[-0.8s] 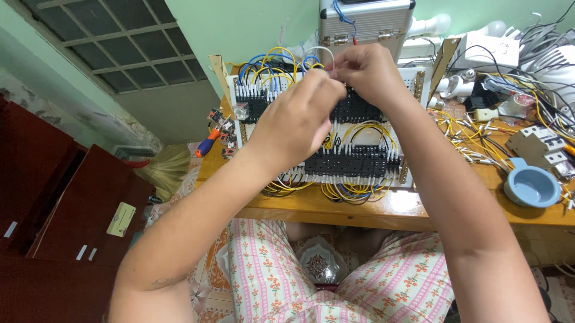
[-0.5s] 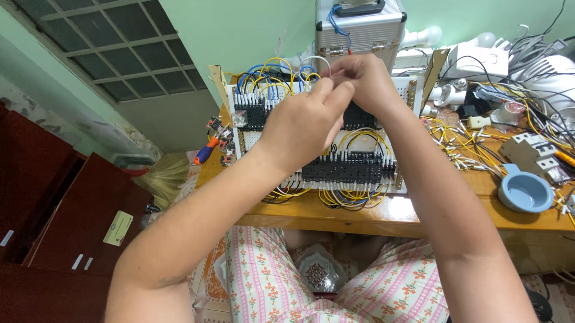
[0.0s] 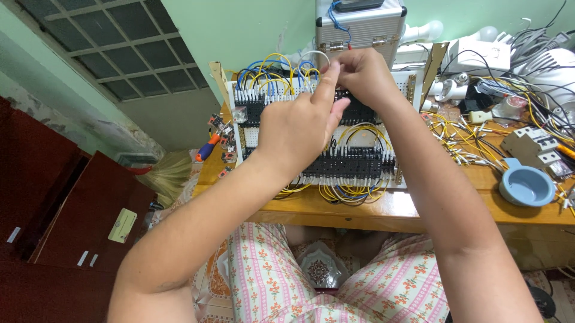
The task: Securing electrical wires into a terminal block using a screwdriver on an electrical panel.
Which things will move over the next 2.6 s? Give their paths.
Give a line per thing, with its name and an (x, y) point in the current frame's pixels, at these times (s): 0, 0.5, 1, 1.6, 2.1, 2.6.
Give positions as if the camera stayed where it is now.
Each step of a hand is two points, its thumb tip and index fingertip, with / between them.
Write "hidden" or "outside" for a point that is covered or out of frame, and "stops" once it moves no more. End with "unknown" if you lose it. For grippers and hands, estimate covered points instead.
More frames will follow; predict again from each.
left hand: (348, 104)/(334, 64) (344, 104)/(342, 73) (335, 101)/(329, 70) (329, 105)/(329, 70) (328, 109)/(328, 75) (328, 115)/(336, 66)

